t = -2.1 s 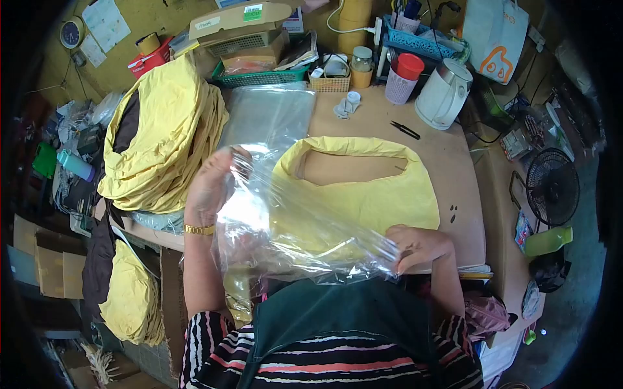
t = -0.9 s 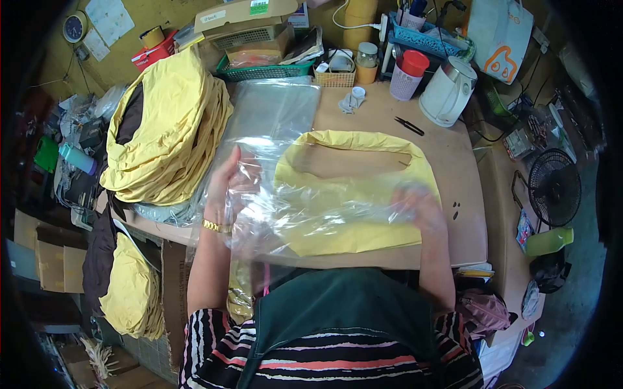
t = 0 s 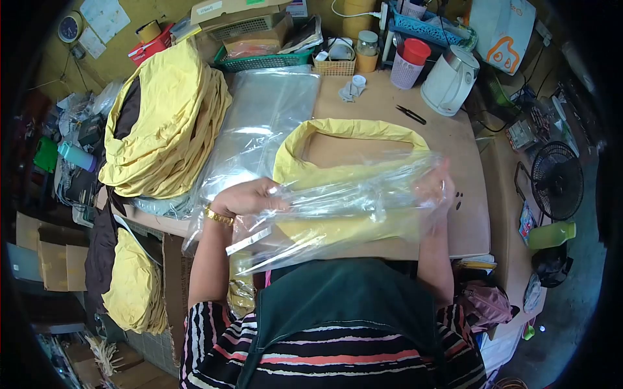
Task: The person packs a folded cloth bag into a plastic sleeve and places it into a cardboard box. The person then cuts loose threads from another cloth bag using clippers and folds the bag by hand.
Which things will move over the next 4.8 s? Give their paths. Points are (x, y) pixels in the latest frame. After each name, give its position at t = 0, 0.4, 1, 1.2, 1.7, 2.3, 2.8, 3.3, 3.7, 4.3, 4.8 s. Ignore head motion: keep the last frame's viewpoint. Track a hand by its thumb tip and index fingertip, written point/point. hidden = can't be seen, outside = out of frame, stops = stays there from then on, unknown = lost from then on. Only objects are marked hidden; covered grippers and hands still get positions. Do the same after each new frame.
yellow cloth bag: (352, 193) (352, 193) (352, 193) (352, 193) (367, 190) (365, 181) (369, 174) (378, 178) (315, 168) (299, 166) (360, 198)
clear plastic sleeve: (341, 204) (350, 199) (351, 209) (350, 208) (374, 143) (385, 144) (379, 136) (336, 136) (237, 159) (222, 146) (274, 114)
left hand: (284, 208)/(290, 205) (278, 212)/(290, 202) (255, 237)/(273, 218) (262, 236)/(274, 218) (347, 216)/(324, 200) (362, 200)/(340, 184) (365, 194)/(338, 161) (271, 173)/(288, 159) (202, 165)/(204, 176) (191, 174)/(184, 156) (330, 192)/(290, 151)
right hand: (454, 168)/(442, 186) (458, 173)/(436, 174) (463, 195)/(441, 173) (449, 209)/(429, 185) (352, 212)/(353, 185) (418, 245)/(417, 218) (429, 204)/(422, 198) (379, 177)/(373, 172) (315, 167)/(307, 165) (297, 158)/(295, 157) (363, 191)/(361, 180)

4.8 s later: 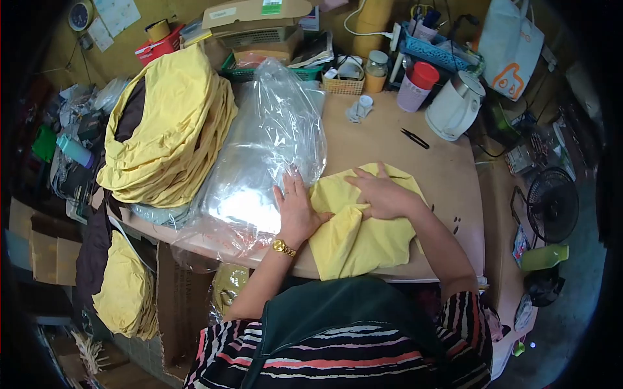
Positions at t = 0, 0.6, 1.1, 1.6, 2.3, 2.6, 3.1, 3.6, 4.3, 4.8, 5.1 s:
yellow cloth bag: (362, 222) (379, 221) (368, 182) (369, 125) (406, 205) (375, 207) (360, 206) (379, 186) (383, 192) (389, 179) (387, 185)
clear plastic sleeve: (282, 131) (282, 143) (338, 118) (382, 130) (398, 205) (372, 203) (358, 211) (389, 197) (387, 202) (392, 193) (387, 201)
left hand: (332, 214)/(295, 171) (253, 164)/(249, 158) (305, 158)/(342, 103) (321, 167)/(322, 143) (343, 282)/(341, 258) (347, 245)/(324, 209) (412, 201)/(412, 182) (477, 271)/(488, 270) (344, 244)/(320, 212) (355, 256)/(358, 244) (348, 260)/(351, 255)
right hand: (366, 215)/(364, 204) (377, 204)/(378, 195) (390, 171)/(390, 165) (418, 131)/(412, 122) (395, 193)/(399, 171) (349, 209)/(352, 177) (338, 204)/(333, 171) (378, 171)/(393, 143) (377, 166)/(398, 146) (322, 192)/(323, 159) (326, 191)/(329, 159)

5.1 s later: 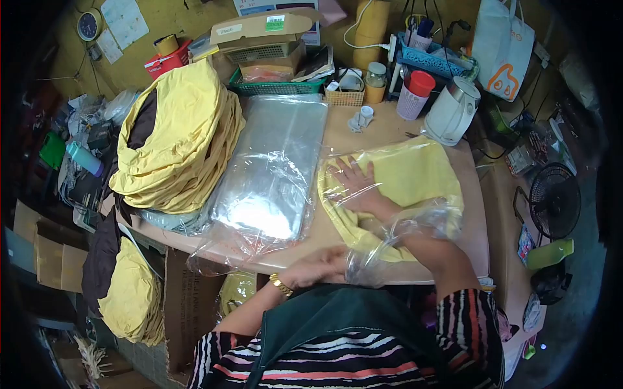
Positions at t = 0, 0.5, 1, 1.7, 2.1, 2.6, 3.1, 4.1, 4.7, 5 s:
yellow cloth bag: (389, 190) (406, 211) (393, 202) (379, 201) (374, 197) (319, 170) (322, 193) (327, 196) (350, 193) (407, 162)
clear plastic sleeve: (389, 204) (405, 217) (396, 215) (387, 209) (383, 207) (359, 177) (361, 203) (358, 198) (382, 192) (412, 125)
left hand: (352, 261)/(356, 257) (349, 249)/(355, 260) (349, 265)/(349, 269) (324, 209)/(330, 208) (316, 197)/(322, 199) (252, 205)/(251, 201) (263, 239)/(258, 230) (285, 125)/(272, 121) (311, 151)/(294, 134) (322, 156)/(326, 155)
right hand: (331, 198)/(333, 167) (338, 234)/(341, 201) (375, 178)/(391, 152) (368, 167)/(380, 141) (414, 258)/(403, 244) (454, 218)/(449, 223) (462, 234)/(462, 231) (451, 155)/(454, 159) (488, 125)/(484, 119) outside

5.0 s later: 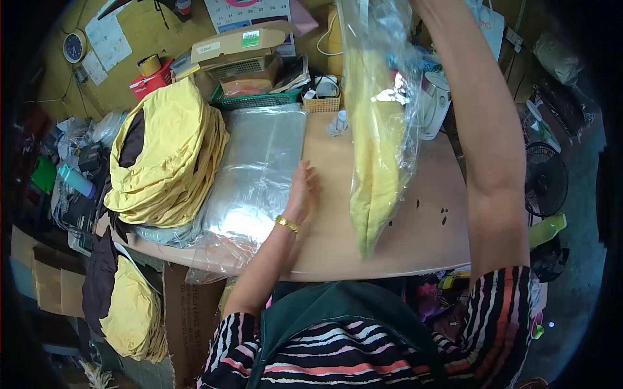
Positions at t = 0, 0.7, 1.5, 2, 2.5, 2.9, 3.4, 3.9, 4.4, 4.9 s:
yellow cloth bag: (378, 156) (279, 194) (300, 198) stops
clear plastic sleeve: (382, 122) (322, 198) (341, 197) (330, 178) (335, 177) (336, 182) (339, 188) (345, 190) (326, 196) (326, 197)
left hand: (302, 161)/(307, 160) (238, 190)/(234, 180) (382, 165)/(393, 137) (270, 94)/(266, 92) (241, 79)/(238, 90) (239, 89)/(230, 99) (236, 110)/(227, 117) (219, 78)/(242, 86) (376, 135)/(382, 127) (359, 198)/(368, 201)
right hand: outside (416, 199)/(423, 200) (402, 152)/(394, 150) (439, 165)/(439, 163) (436, 157)/(437, 159) (438, 147)/(437, 148) (444, 176)/(449, 176) (459, 164)/(457, 168) (371, 163)/(374, 154) (400, 157)/(400, 154)

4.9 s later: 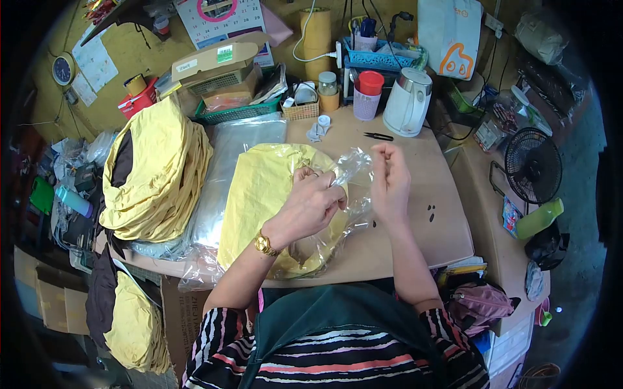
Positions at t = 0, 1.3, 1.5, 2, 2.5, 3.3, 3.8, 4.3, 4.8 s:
yellow cloth bag: (275, 204) (275, 204) (275, 204) (275, 204) (275, 204) (275, 204) (275, 204) (316, 208) (375, 177)
clear plastic sleeve: (297, 204) (282, 212) (281, 212) (285, 210) (287, 211) (287, 210) (287, 211) (334, 166) (342, 180)
left hand: (331, 203)/(339, 206) (322, 213)/(317, 211) (348, 212)/(332, 173) (333, 198)/(334, 193) (342, 208)/(342, 200) (342, 206)/(344, 194) (342, 205)/(341, 201) (357, 89)/(352, 71) (251, 189)/(240, 180)
right hand: (369, 158)/(369, 155) (328, 203)/(327, 196) (330, 194)/(327, 187) (345, 199)/(343, 192) (349, 192)/(354, 193) (360, 200)/(356, 206) (353, 203)/(349, 203) (383, 178)/(377, 172) (429, 213)/(429, 199)

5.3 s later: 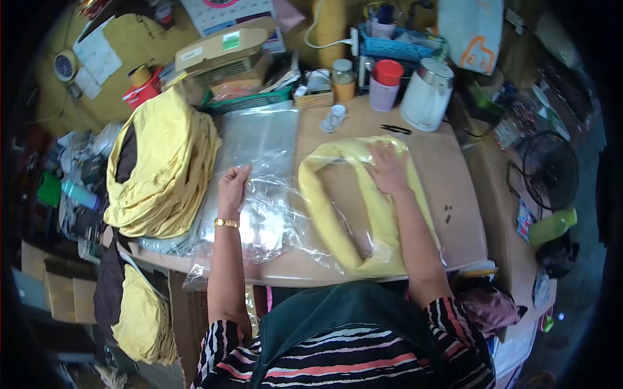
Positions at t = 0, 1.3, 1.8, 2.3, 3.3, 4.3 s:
yellow cloth bag: (380, 206) (359, 199) (359, 199) (359, 199) (359, 199) (146, 269)
clear plastic sleeve: (341, 211) (332, 204) (309, 212) (312, 206) (320, 212) (158, 267)
left hand: (251, 169)/(248, 174) (274, 211)/(273, 207) (195, 212)/(193, 216) (195, 175)/(188, 166) (253, 194)/(227, 182) (125, 318)/(113, 310)
right hand: (365, 162)/(371, 145) (369, 156)/(379, 140) (369, 156)/(378, 139) (368, 154)/(380, 137) (409, 176)/(425, 159) (198, 217)/(183, 209)

